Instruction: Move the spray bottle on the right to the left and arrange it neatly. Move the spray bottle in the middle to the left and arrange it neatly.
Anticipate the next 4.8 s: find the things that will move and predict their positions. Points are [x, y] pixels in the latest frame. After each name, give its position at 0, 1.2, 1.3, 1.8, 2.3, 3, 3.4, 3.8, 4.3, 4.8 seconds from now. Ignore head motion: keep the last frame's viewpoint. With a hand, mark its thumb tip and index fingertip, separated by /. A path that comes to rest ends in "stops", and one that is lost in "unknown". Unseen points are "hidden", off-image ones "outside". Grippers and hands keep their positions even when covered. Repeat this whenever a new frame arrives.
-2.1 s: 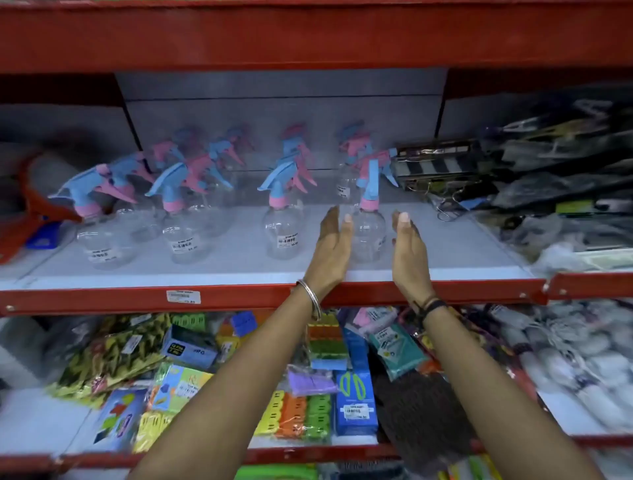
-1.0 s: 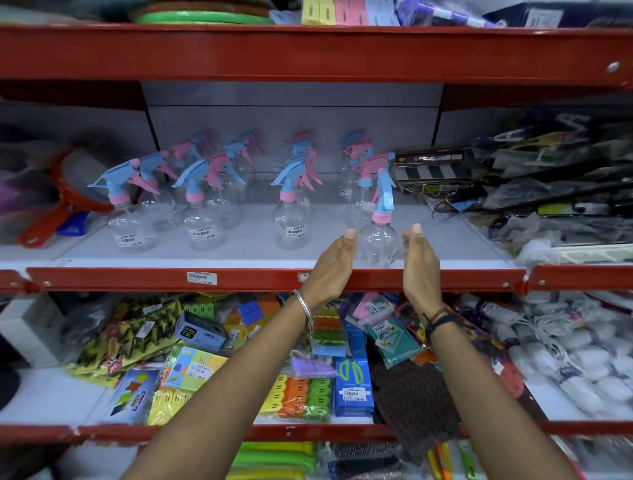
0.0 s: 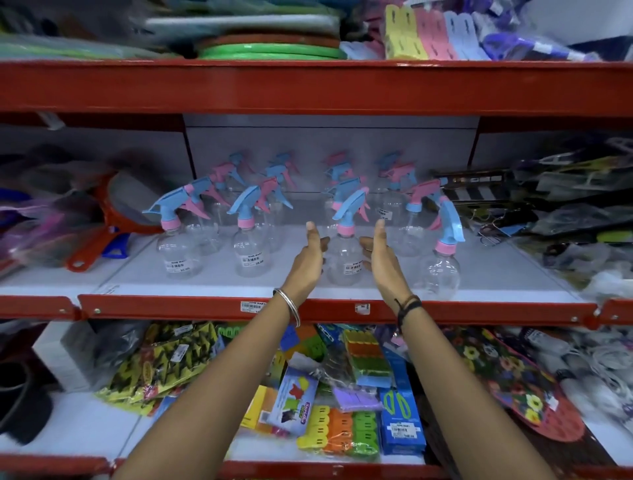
clear spray bottle with blue and pink trigger: [345, 247] [350, 264] stops
clear spray bottle with blue and pink trigger: [249, 240] [249, 240] [249, 241] [250, 253] [241, 262] [228, 264] stops
clear spray bottle with blue and pink trigger: [176, 242] [176, 242] [176, 242] [176, 242] [176, 242] [177, 243] [173, 255] [158, 262] [153, 262] [159, 262]
left hand: [313, 220]/[333, 235] [205, 226]/[220, 229] [206, 224]/[223, 228] [205, 227]/[238, 236] [188, 237]/[232, 248] [113, 221]/[161, 233] [97, 232]/[155, 244] [94, 244]/[146, 256] [100, 253]/[132, 263] [97, 251]/[141, 253]
right hand: [379, 216]/[356, 235] [259, 237]/[267, 235] [255, 227]/[260, 231] [260, 224]/[258, 244] [258, 242]/[259, 259] [180, 226]/[190, 235] [173, 232]/[184, 248] [153, 238]/[175, 254] [149, 241]/[177, 270] [148, 249]/[179, 274]

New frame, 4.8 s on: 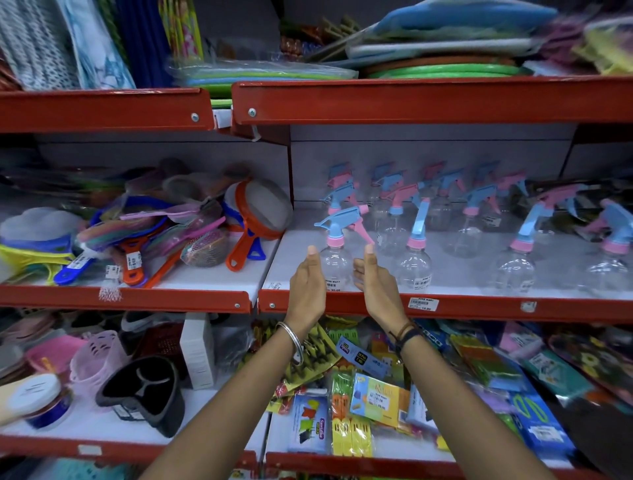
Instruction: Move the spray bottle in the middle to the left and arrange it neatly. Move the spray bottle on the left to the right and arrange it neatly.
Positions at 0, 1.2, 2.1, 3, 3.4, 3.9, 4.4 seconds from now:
left hand: [314, 247]/[325, 251] [418, 245]/[410, 248] [415, 248]/[405, 249] [516, 271]/[516, 262] [532, 262]/[499, 256] [530, 250]/[500, 252] [584, 280]/[565, 266]
right hand: [366, 244]/[356, 271] [467, 241]/[426, 261] [475, 250]/[433, 267] [589, 248]/[554, 239] [576, 248]/[520, 252] [588, 255]/[537, 258] outside/[625, 268]

